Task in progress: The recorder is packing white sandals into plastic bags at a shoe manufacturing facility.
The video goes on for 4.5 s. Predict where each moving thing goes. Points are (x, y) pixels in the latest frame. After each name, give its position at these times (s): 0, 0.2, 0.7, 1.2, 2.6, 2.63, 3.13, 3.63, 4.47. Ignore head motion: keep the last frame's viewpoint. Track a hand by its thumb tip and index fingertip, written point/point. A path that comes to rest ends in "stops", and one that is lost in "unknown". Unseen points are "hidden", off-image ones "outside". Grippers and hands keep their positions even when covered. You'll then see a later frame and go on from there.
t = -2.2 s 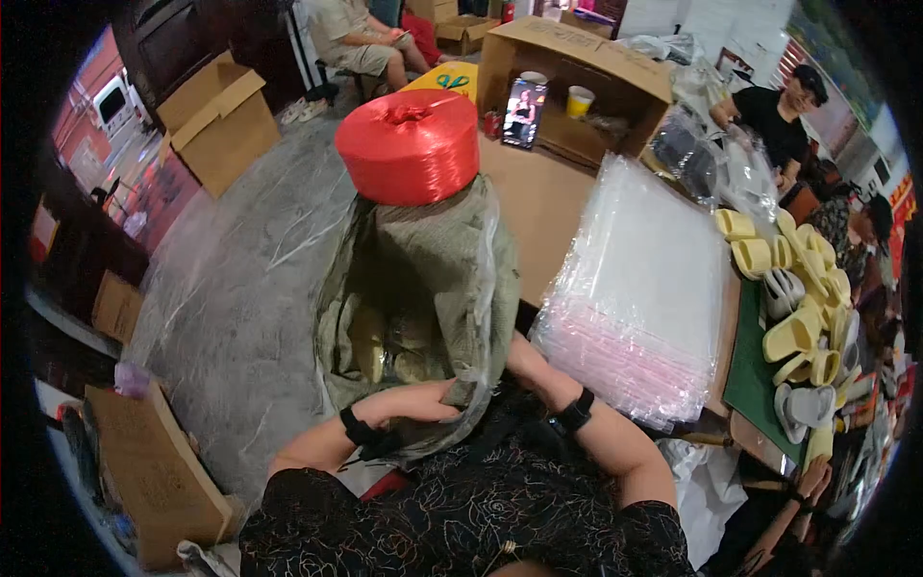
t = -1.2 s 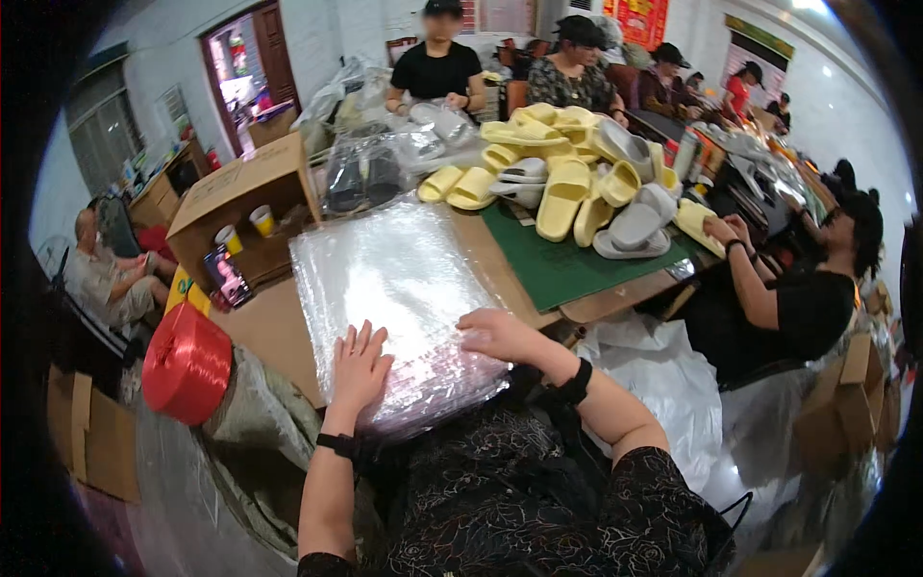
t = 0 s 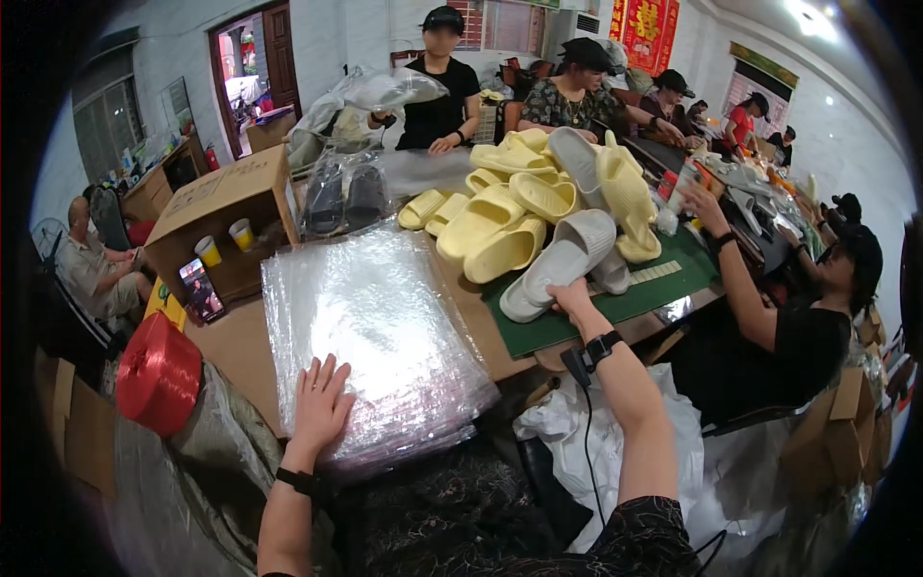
pair of white sandals: (565, 252) (545, 235) (460, 257) (324, 279) (368, 336) (377, 345) (413, 381) (446, 394) (452, 423)
left hand: (350, 398)/(345, 369) (348, 398)/(342, 370) (354, 396)/(346, 368) (357, 395)/(349, 369) (356, 407)/(347, 378) (355, 407)/(346, 378) (390, 420)/(379, 385) (360, 418)/(358, 392) (369, 404)/(351, 389)
right hand: (545, 287)/(565, 277) (508, 306)/(528, 290) (524, 243)/(542, 245) (408, 238)/(404, 243) (387, 327)/(399, 332) (394, 333)/(406, 338) (435, 374)/(441, 377) (474, 387)/(480, 389) (489, 424)/(490, 415)

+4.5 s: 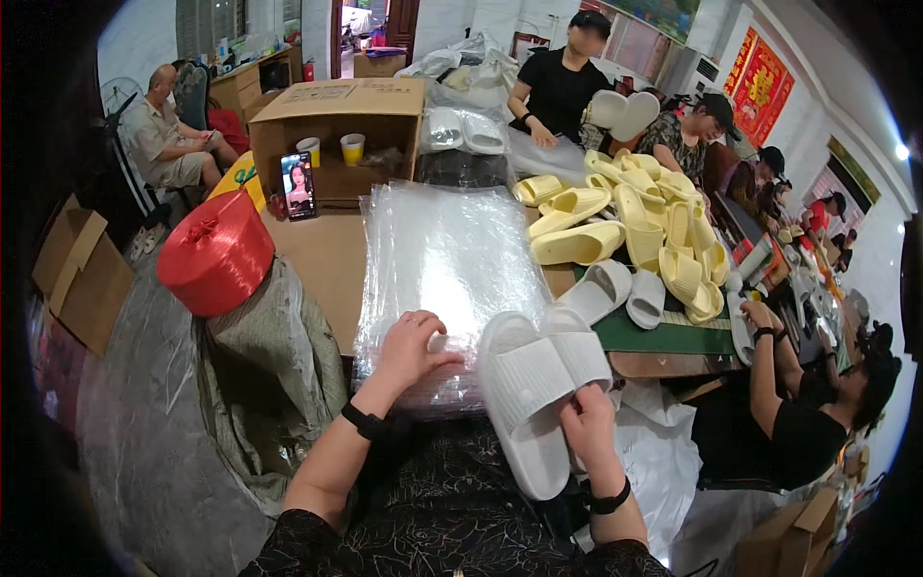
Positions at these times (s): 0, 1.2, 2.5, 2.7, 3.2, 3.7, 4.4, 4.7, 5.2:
pair of white sandals: (542, 389) (604, 367) (539, 366) (536, 375) (516, 373) (505, 374) (471, 365) (462, 357) (467, 296)
clear plastic bag: (454, 288) (454, 294) (445, 290) (445, 292) (447, 292) (447, 289) (431, 294) (466, 294) (539, 314)
left hand: (455, 349)/(440, 329) (448, 335)/(460, 329) (464, 323)/(478, 297) (478, 337)/(500, 312) (474, 342)/(494, 318) (471, 347)/(494, 321) (477, 359)/(498, 333) (477, 366)/(501, 343) (488, 405)/(524, 386)
right hand: (565, 402)/(569, 394) (619, 387)/(616, 381) (552, 386)/(564, 379) (534, 395)/(547, 386) (512, 390)/(525, 387) (502, 388)/(514, 381) (490, 360)/(496, 355) (479, 361)/(476, 353) (462, 287)/(469, 279)

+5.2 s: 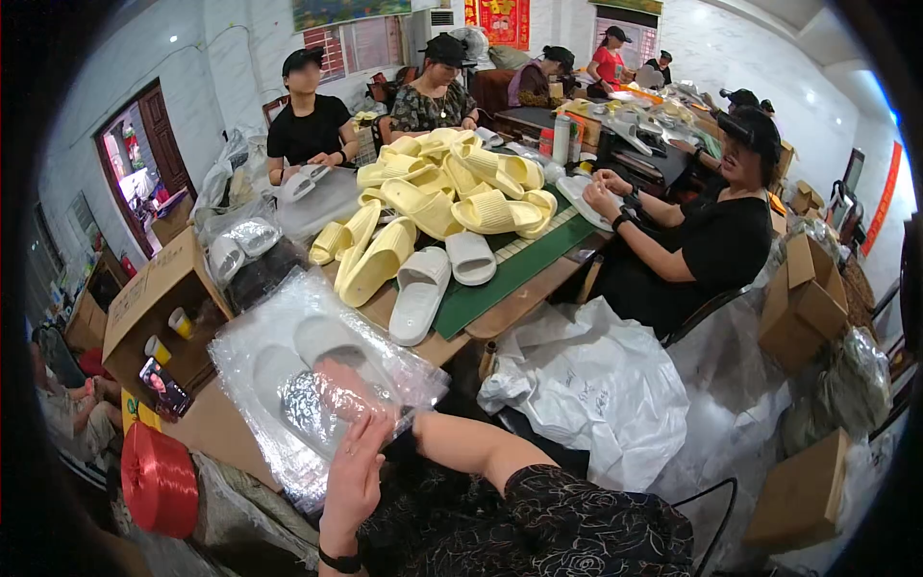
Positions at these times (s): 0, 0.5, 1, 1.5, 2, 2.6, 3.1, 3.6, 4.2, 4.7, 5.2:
pair of white sandals: (317, 382) (303, 375) (309, 383) (309, 383) (309, 383) (312, 381) (317, 390) (294, 366) outside (284, 548) hidden
clear plastic bag: (317, 378) (308, 386) (310, 384) (308, 383) (310, 384) (308, 385) (313, 390) (293, 368) outside (284, 548) hidden
left hand: (375, 458)/(386, 424) (306, 469)/(304, 443) (300, 455)/(291, 469) (320, 453)/(322, 459) (309, 471)/(314, 468) (303, 464)/(294, 458) (305, 444)/(300, 437) (330, 443)/(318, 424) outside (270, 561)/(278, 560) (298, 571)/(309, 576)
right hand: (312, 377)/(314, 366) (303, 398)/(304, 373) (397, 346)/(400, 353) (403, 378)/(413, 377) (413, 377)/(408, 376) (401, 356)/(389, 346) (380, 399)/(374, 382) (355, 415)/(353, 373) (373, 398)/(362, 365) (378, 405)/(365, 372) (381, 406)/(370, 370)

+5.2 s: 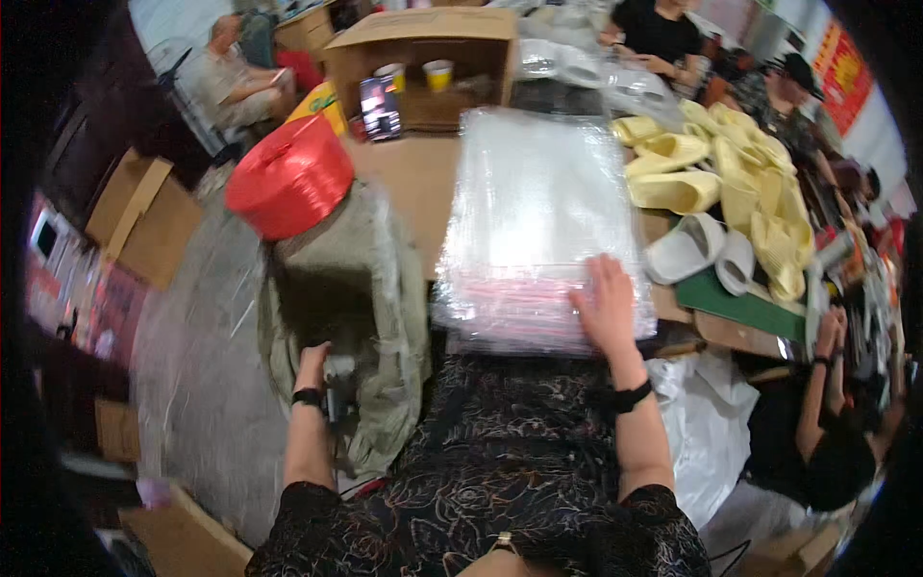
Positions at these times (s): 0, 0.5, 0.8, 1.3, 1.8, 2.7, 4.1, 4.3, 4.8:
pair of white sandals: (702, 252) (702, 252) (702, 252) (700, 252) (745, 221) (531, 257) (547, 232) (557, 217) (567, 232)
left hand: (329, 341)/(332, 352) (509, 276)/(514, 238) (523, 275)/(526, 241) (512, 299)/(519, 267) (507, 302)/(514, 268) (503, 296)/(500, 250) (485, 189)/(470, 178) (476, 179)/(461, 153) (455, 213)/(427, 158)
right hand: (573, 294)/(594, 259) (561, 292)/(584, 258) (584, 279)/(607, 250) (698, 252)/(702, 267) (756, 248)/(757, 243) (646, 246)/(632, 224) (619, 231)/(618, 208) (654, 236)/(651, 204) (674, 268)/(674, 237)

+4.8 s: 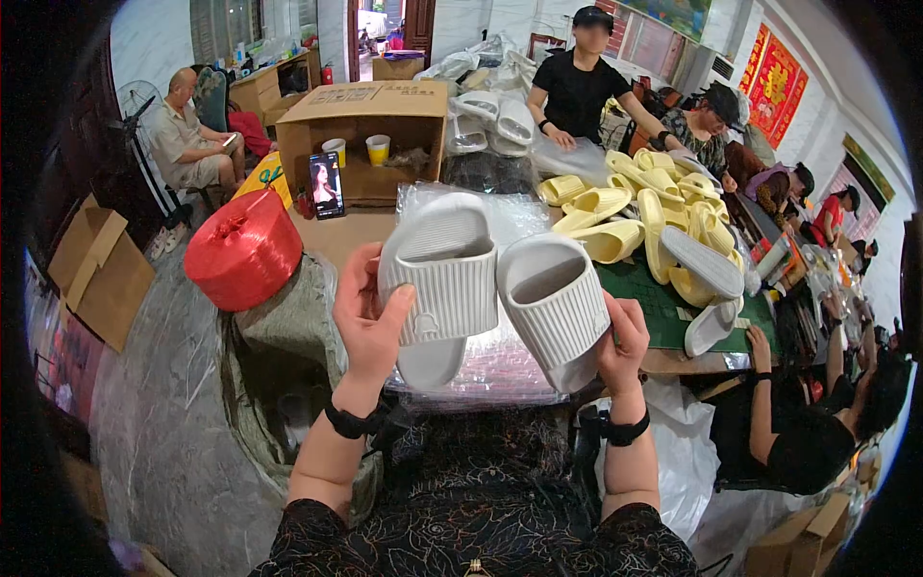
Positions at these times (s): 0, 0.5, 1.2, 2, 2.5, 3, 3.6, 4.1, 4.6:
pair of white sandals: (496, 299) (478, 301) (487, 326) (493, 337) (513, 323) (604, 328) (634, 358) (592, 370) (554, 368)
left hand: (406, 288)/(383, 241) (423, 269)/(414, 231) (443, 294)/(436, 257) (442, 293)/(433, 285) (444, 318)/(438, 292) (489, 328)/(467, 285) (486, 345)/(484, 322) (479, 311)/(480, 313) (485, 317)/(495, 299)
right hand: (605, 317)/(600, 290) (565, 316)/(556, 294) (524, 282)/(536, 281) (484, 360)/(514, 335) (514, 323)/(528, 327) (618, 327)/(614, 339) (642, 363)/(637, 365) (598, 388)/(608, 373) (557, 384)/(568, 374)

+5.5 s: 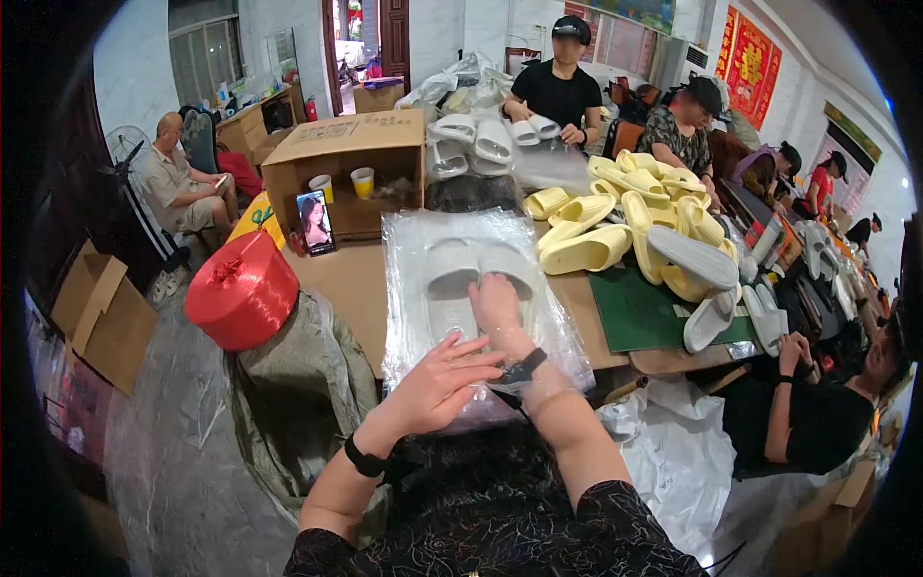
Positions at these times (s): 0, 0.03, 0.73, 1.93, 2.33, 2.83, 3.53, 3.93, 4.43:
pair of white sandals: (479, 286) (479, 283) (478, 302) (488, 306) (487, 271) (484, 278) (473, 322) (470, 322) (480, 317)
clear plastic bag: (476, 306) (476, 306) (472, 309) (482, 309) (487, 289) (490, 297) (466, 323) (467, 323) (474, 319)
left hand: (475, 386)/(501, 371) (470, 385)/(496, 371) (406, 358)/(393, 377) (401, 357)/(410, 351) (394, 284)/(409, 279) (395, 290)/(410, 287) (371, 345)/(376, 346) (381, 351)/(383, 337) (431, 348)/(400, 328)
right hand: (473, 285)/(484, 288) (472, 284)/(483, 287) (578, 391)/(573, 396) (584, 327)/(581, 327) (611, 263)/(602, 267) (607, 278)/(607, 281) (597, 333)/(597, 335) (510, 417)/(508, 415) (523, 381)/(508, 383)

